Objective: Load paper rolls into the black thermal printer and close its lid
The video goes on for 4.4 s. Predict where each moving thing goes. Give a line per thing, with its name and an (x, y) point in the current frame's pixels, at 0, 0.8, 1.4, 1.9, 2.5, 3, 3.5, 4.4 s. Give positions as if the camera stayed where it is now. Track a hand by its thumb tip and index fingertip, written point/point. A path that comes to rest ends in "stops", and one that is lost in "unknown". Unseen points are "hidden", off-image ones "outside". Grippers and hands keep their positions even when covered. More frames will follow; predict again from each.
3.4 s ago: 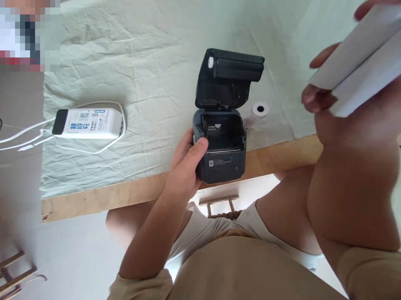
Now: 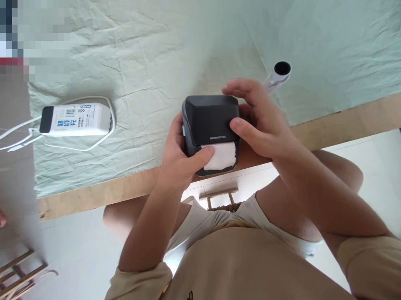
white paper roll with small core: hidden hidden hidden hidden hidden (213, 122) (361, 17) (308, 58)
thin paper roll with wide black core: (277, 77) (277, 77) (277, 77) (277, 77) (277, 77) (277, 77) (277, 77) (264, 84)
left hand: (220, 145)/(199, 118) (212, 119)/(211, 119) (209, 123)/(202, 116) (202, 114)/(202, 115) (184, 107)/(197, 121) (208, 120)/(204, 115) (205, 117)/(202, 115) (204, 122)/(201, 116)
right hand: (226, 120)/(219, 89) (219, 122)/(218, 93) (218, 127)/(216, 97) (221, 128)/(216, 100) (226, 134)/(220, 105) (214, 122)/(214, 121) outside (254, 99)/(246, 72)

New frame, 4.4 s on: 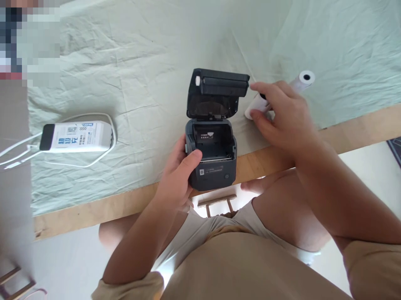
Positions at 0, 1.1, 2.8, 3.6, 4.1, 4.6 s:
thin paper roll with wide black core: (258, 104) (209, 139) hidden hidden hidden (210, 144)
left hand: (205, 143)/(201, 134) (200, 144)/(199, 135) (207, 150)/(200, 134) (190, 135)/(195, 140) (195, 134)/(195, 141) (190, 135)/(195, 141)
right hand: (249, 116)/(241, 93) (221, 137)/(213, 145) (215, 151)/(206, 121) (215, 147)/(205, 121) (215, 158)/(205, 122) (235, 111)/(241, 117)

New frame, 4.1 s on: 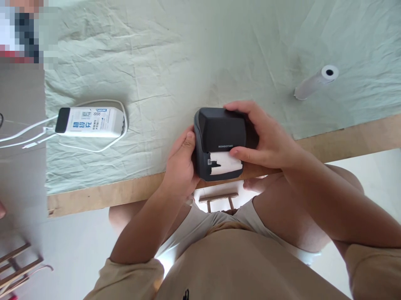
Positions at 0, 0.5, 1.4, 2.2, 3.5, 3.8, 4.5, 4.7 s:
white paper roll with small core: (316, 83) (316, 83) (316, 83) (316, 83) (333, 75) (250, 130) (221, 136) (223, 140)
thin paper roll with wide black core: hidden (221, 136) (295, 94) (274, 98) (267, 97) stops
left hand: (208, 124)/(207, 132) (202, 125)/(206, 132) (196, 124)/(207, 131) (194, 122)/(210, 130) unknown
right hand: (225, 151)/(218, 113) (256, 100)/(259, 107) (273, 106)/(271, 99) (256, 102)/(271, 89) (306, 84)/(332, 48) (244, 137)/(246, 115) (235, 138)/(231, 143) (230, 146)/(232, 155)

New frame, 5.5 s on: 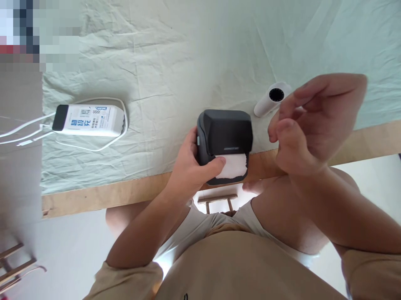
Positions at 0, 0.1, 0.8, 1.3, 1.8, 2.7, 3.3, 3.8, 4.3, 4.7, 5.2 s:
white paper roll with small core: hidden hidden hidden (227, 141) (226, 137) (316, 83) stops
thin paper roll with wide black core: (270, 100) (270, 100) (270, 100) (270, 100) (270, 100) (270, 100) (288, 95) (284, 90) (234, 125) (227, 134) (227, 140)
left hand: (229, 154)/(214, 130) (229, 153)/(212, 127) (196, 122)/(206, 128) (199, 122)/(208, 128) (211, 127)/(216, 131) (212, 126)/(216, 131) (212, 123)/(216, 127) (213, 123)/(217, 127) (216, 128)/(218, 129) (218, 128)/(219, 129) (219, 131)/(217, 134)
right hand: (280, 119)/(286, 111) (257, 123)/(274, 125) (230, 142)/(258, 135) (250, 123)/(289, 134) (231, 142)/(224, 131) (295, 90)/(309, 61) (272, 109)/(293, 78) (275, 87)/(289, 70) (231, 133)/(236, 133) (244, 134)/(229, 137) (237, 152)/(232, 166)

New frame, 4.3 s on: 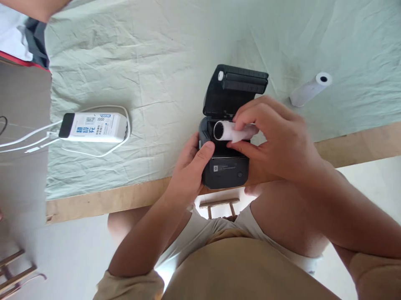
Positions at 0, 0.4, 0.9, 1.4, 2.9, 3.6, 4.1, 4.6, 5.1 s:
thin paper roll with wide black core: (233, 131) (226, 139) (226, 145) (227, 149) hidden hidden (229, 143) (323, 82) (268, 107)
left hand: (215, 133)/(217, 134) (217, 134)/(218, 134) (218, 136)/(217, 139) (226, 157)/(216, 132) (224, 142)/(215, 133) (209, 129)/(209, 138) (212, 128)/(214, 137) (207, 126)/(213, 139) (207, 127)/(213, 139)
right hand: (230, 137)/(235, 138) (243, 138)/(228, 141) (236, 156)/(231, 171) (266, 118)/(277, 94) (232, 148)/(224, 120) (236, 152)/(236, 130) (239, 133)/(229, 134) (301, 78)/(291, 74) (249, 119)/(260, 98)

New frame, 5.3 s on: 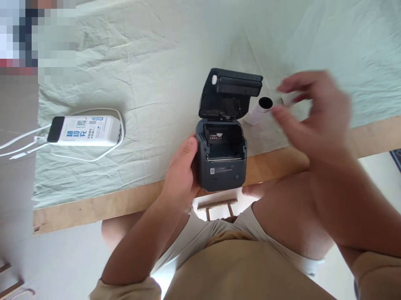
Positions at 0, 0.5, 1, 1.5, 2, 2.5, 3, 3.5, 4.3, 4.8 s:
white paper roll with small core: (290, 97) (295, 93) (274, 130) (223, 141) (223, 149) (224, 153) (225, 153) hidden hidden hidden
left hand: (200, 129)/(210, 138) (209, 132)/(213, 138) (211, 134)/(213, 137) (211, 135)/(212, 137) (215, 142)/(212, 143) (228, 166)/(200, 125) (230, 168)/(202, 124) (226, 165)/(200, 125) (217, 149)/(211, 132) (215, 149)/(211, 133)
right hand: (266, 108)/(277, 86) (279, 108)/(286, 76) (262, 135)/(261, 113) (230, 138)/(228, 147) (225, 171)/(225, 176) (250, 135)/(253, 120) (271, 130)/(274, 108) (228, 142)/(266, 149) (227, 150)/(265, 152) (225, 150)/(264, 152)

